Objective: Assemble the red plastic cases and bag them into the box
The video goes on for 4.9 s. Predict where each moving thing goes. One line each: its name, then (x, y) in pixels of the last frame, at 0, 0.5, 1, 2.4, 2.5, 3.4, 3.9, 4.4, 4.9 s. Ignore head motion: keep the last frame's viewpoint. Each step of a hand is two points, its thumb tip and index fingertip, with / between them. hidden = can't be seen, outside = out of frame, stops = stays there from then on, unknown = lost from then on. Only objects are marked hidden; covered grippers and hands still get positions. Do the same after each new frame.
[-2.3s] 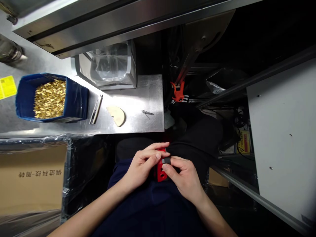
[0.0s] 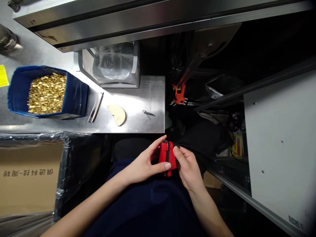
red and black plastic case: (167, 158) (173, 159) (140, 168) (134, 163) (135, 163) (135, 160) (135, 161) (136, 159) (136, 158)
half-round wooden tool: (118, 115) (118, 115) (118, 115) (145, 161) (144, 168) (145, 160) (140, 166) (143, 162) (146, 154)
left hand: (169, 163)/(167, 136) (170, 184)/(167, 137) (125, 145)/(144, 140) (133, 141)/(144, 146) (133, 142)/(144, 146) (135, 139)/(145, 144) (136, 139)/(145, 145) stops
right hand: (174, 148)/(166, 150) (183, 146)/(173, 148) (146, 150)/(142, 164) (146, 168)/(146, 164) (148, 171)/(146, 166) (145, 165)/(145, 164) (145, 166)/(144, 164) (147, 164)/(145, 162) (146, 161)/(143, 159)

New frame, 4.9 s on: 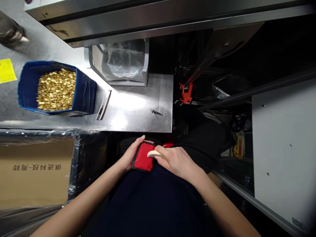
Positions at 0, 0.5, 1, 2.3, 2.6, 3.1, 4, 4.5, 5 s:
red and black plastic case: (144, 157) (144, 157) (145, 159) (145, 158) (142, 158) (140, 155) (137, 162) (152, 171) (152, 156)
half-round wooden tool: (154, 153) (155, 153) (157, 164) (155, 157) (152, 145) (125, 115) stops
orange air blow gun: (186, 93) (186, 93) (186, 93) (186, 93) (186, 93) (189, 92) (174, 162) (190, 157) (189, 156)
left hand: (145, 136)/(153, 144) (146, 137)/(153, 143) (146, 137)/(153, 144) (145, 136)/(153, 144) (143, 136)/(150, 145) (137, 135)/(150, 139) (136, 146)/(141, 141) (153, 191)/(157, 145) (152, 168)/(154, 134)
right hand: (155, 160)/(151, 158) (158, 161)/(155, 159) (159, 164)/(158, 163) (155, 161)/(155, 160) (149, 146)/(152, 146) (191, 101)/(186, 93) (183, 161)/(181, 156) (192, 161)/(201, 159) (189, 163)/(196, 162)

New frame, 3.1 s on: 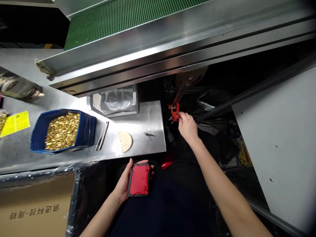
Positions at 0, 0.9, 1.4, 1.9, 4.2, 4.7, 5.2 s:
red and black plastic case: (139, 180) (135, 188) (147, 195) (148, 179) hidden hidden (162, 163)
orange air blow gun: (175, 113) (172, 183) (182, 175) (182, 175) (170, 113) stops
left hand: (135, 160)/(147, 162) (133, 172)/(139, 165) (150, 218)/(152, 168) (150, 193)/(149, 158) unknown
right hand: (179, 121)/(174, 114) (182, 181)/(179, 175) (186, 179)/(194, 176) (185, 182)/(192, 179) (175, 117)/(171, 108) (175, 128)/(173, 131) (168, 160)/(163, 153)

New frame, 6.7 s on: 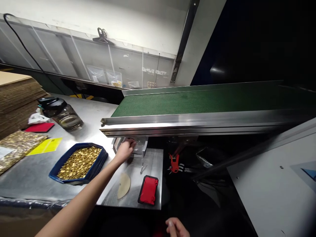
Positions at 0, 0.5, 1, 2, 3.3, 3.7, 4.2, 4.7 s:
red and black plastic case: (148, 190) (148, 190) (148, 190) (148, 190) (148, 190) (148, 190) (148, 190) (172, 186)
clear plastic bag: hidden (158, 165) (182, 214) (184, 210) (172, 210) (164, 208) (134, 215) (146, 205)
left hand: (137, 142)/(136, 144) (160, 177)/(160, 179) (179, 201)/(182, 185) (182, 211)/(179, 204) (165, 199)/(169, 193) (150, 214)/(154, 212) (130, 213)/(115, 227) (137, 200)/(130, 211)

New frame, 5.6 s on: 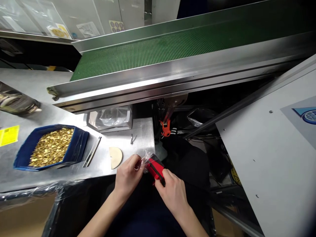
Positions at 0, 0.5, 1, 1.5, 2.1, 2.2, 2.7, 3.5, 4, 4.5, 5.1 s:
red and black plastic case: (157, 170) (156, 174) (156, 183) (151, 175) (155, 182) (153, 188) (151, 204) (152, 198) (147, 202) (150, 191) (155, 194)
clear plastic bag: (147, 163) (152, 167) (153, 182) (149, 172) (155, 180) (154, 184) (151, 201) (154, 195) (147, 199) (152, 189) (156, 191)
left hand: (143, 161)/(140, 166) (150, 167)/(152, 170) (153, 169)/(153, 175) (143, 171)/(143, 178) (153, 183)/(156, 186) (153, 189)/(159, 184) (154, 188)/(162, 174) (163, 197)/(164, 179) (154, 180)/(156, 181) (159, 206)/(157, 171) (148, 203)/(154, 171)
right hand: (160, 177)/(160, 179) (157, 179)/(156, 176) (157, 181)/(158, 187) (159, 188)/(155, 179) (154, 191)/(148, 195) (155, 188)/(149, 192) (165, 176)/(163, 168) (161, 188)/(161, 187) (162, 195)/(156, 179) (165, 187)/(161, 189) (157, 190)/(157, 198)

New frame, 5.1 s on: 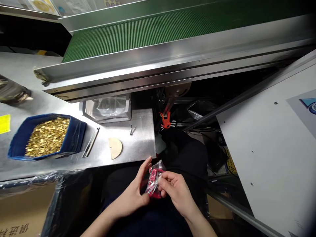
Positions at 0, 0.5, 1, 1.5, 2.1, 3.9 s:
red and black plastic case: (156, 182) (150, 177) (146, 175) (116, 221) (11, 228) hidden
clear plastic bag: (156, 180) (150, 176) (145, 173) (115, 220) (11, 228) hidden
left hand: (148, 191)/(154, 161) (147, 191)/(152, 162) (145, 182)/(139, 158) (106, 232)/(115, 221) (18, 209)/(21, 207) (52, 144)/(61, 133)
right hand: (157, 179)/(156, 186) (155, 185)/(153, 187) (156, 189)/(153, 185) (118, 218)/(117, 227) (97, 204)/(102, 207) (132, 175)/(131, 174)

